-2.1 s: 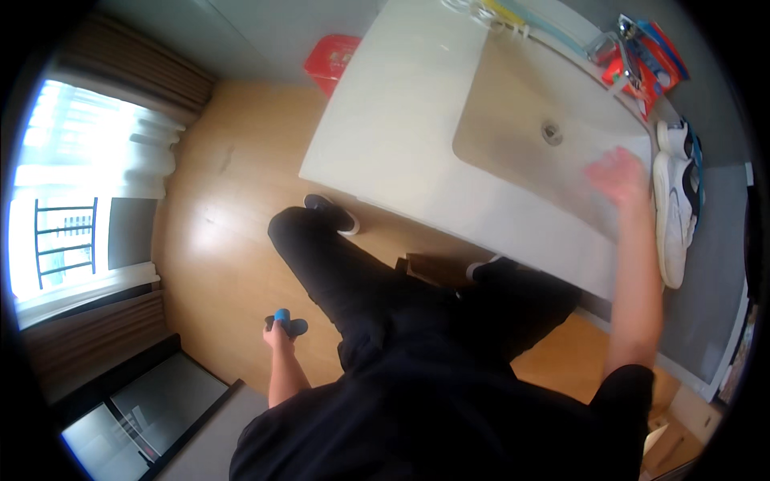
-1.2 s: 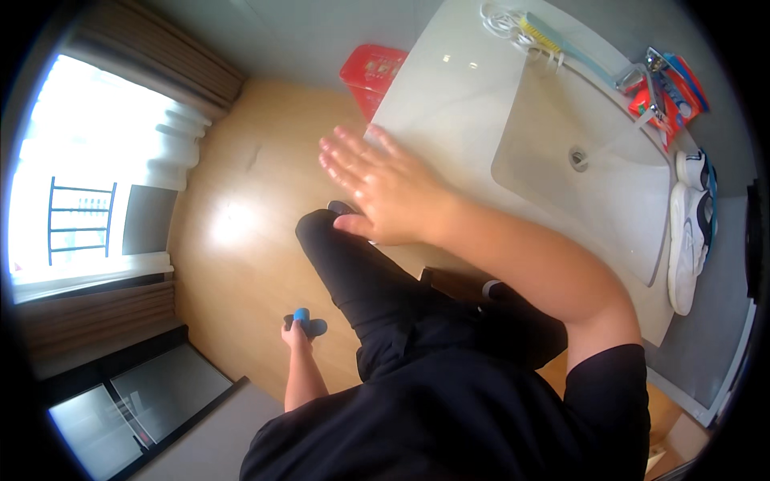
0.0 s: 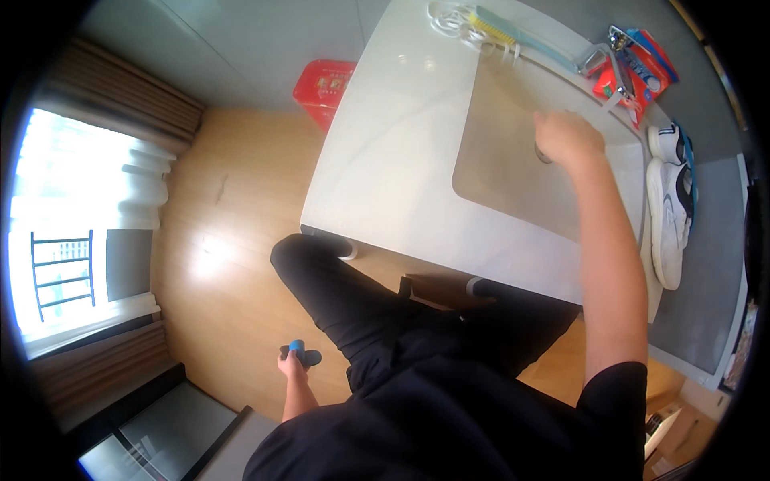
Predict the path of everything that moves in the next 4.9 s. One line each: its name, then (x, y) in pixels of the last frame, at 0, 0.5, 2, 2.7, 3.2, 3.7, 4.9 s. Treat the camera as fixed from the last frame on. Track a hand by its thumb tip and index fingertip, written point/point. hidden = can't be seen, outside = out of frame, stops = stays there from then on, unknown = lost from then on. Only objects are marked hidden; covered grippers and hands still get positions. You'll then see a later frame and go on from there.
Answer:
blue and black shoe insoles: (300, 354) (293, 361) (236, 328) (238, 114) (552, 66) (552, 96) (572, 113)
left hand: (292, 350)/(283, 350) (286, 357)/(279, 358) (227, 329)/(222, 325) (202, 125)/(221, 100) (543, 48)/(534, 42) (555, 78)/(542, 68) (550, 103)/(543, 98)
right hand: (521, 117)/(533, 124) (336, 87)/(351, 48) (449, 188)/(446, 178) (579, 88)/(579, 95) (606, 111)/(599, 118) (593, 108)/(575, 108) (610, 129)/(605, 125)

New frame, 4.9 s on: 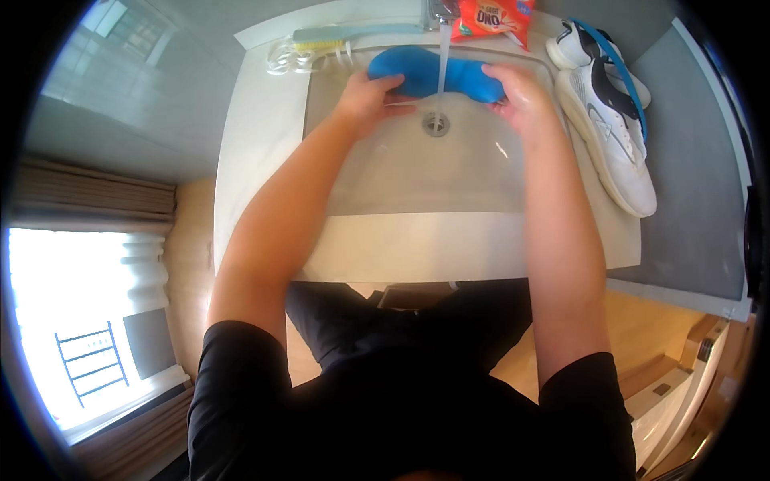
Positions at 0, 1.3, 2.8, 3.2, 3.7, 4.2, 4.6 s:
blue and black shoe insoles: (436, 75) (471, 116) (463, 139) (463, 134) (462, 113) (460, 104) (461, 104)
left hand: (401, 79)/(401, 76) (439, 84)/(440, 78) (459, 80)/(457, 92) (464, 81)/(457, 89) (429, 53)/(431, 61) (438, 59)/(435, 58) (463, 98)/(453, 61)
right hand: (486, 68)/(487, 67) (459, 90)/(465, 89) (450, 102)/(448, 98) (456, 97)/(451, 92) (464, 91)/(463, 87) (471, 83)/(467, 77) (481, 62)/(458, 72)

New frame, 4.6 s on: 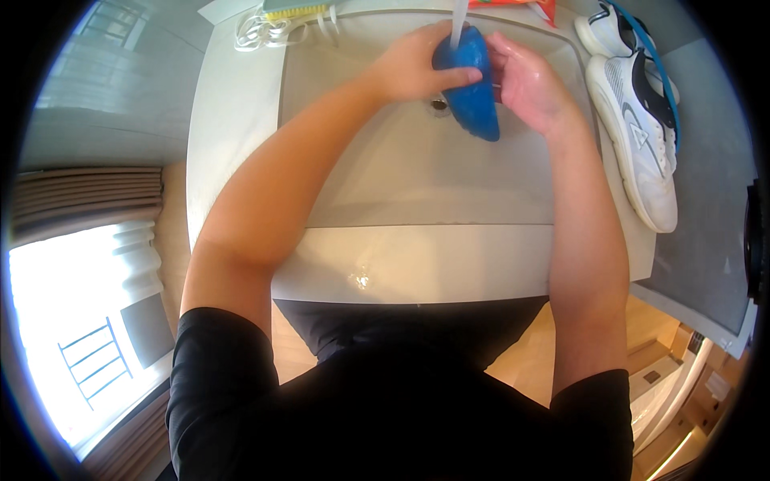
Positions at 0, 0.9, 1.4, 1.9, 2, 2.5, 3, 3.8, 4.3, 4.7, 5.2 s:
blue and black shoe insoles: (469, 82) (453, 70) (460, 65) (462, 65) (457, 59) (454, 54) (443, 46) (451, 48) (457, 56) (459, 53) (469, 65)
left hand: (472, 75)/(459, 29) (428, 9)/(441, 26) (442, 15)/(436, 33) (445, 20)/(442, 34) (439, 16)/(438, 31) (433, 11)/(432, 32) (420, 2)/(425, 22) (432, 6)/(431, 25) (438, 16)/(434, 36) (437, 10)/(433, 27) (448, 17)/(449, 34)
right hand: (497, 34)/(467, 42) (480, 77)/(474, 74) (491, 49)/(478, 42) (493, 49)/(475, 43) (491, 52)/(476, 47) (490, 57)/(480, 47) (486, 61)/(474, 44) (475, 63)/(469, 55) (470, 65)/(474, 43) (494, 59)/(475, 34) (498, 60)/(474, 39)

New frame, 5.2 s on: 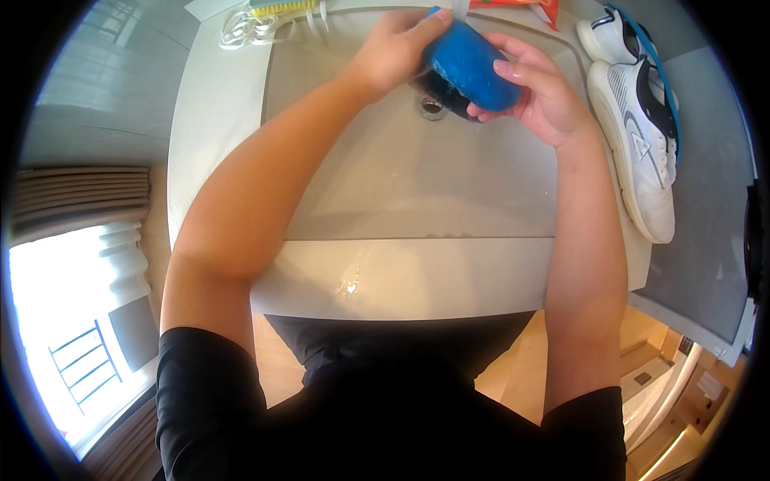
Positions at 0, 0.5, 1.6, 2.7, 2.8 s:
blue and black shoe insoles: (467, 67) (464, 75) (488, 112) (473, 78) (473, 79)
left hand: (447, 15)/(445, 34) (438, 18)/(472, 64) (436, 48)/(462, 30) (447, 81)/(455, 73) (447, 84)/(453, 77)
right hand: (500, 63)/(473, 40) (541, 25)/(480, 29) (476, 77)/(479, 75) (503, 80)/(505, 74) (503, 81)/(504, 74)

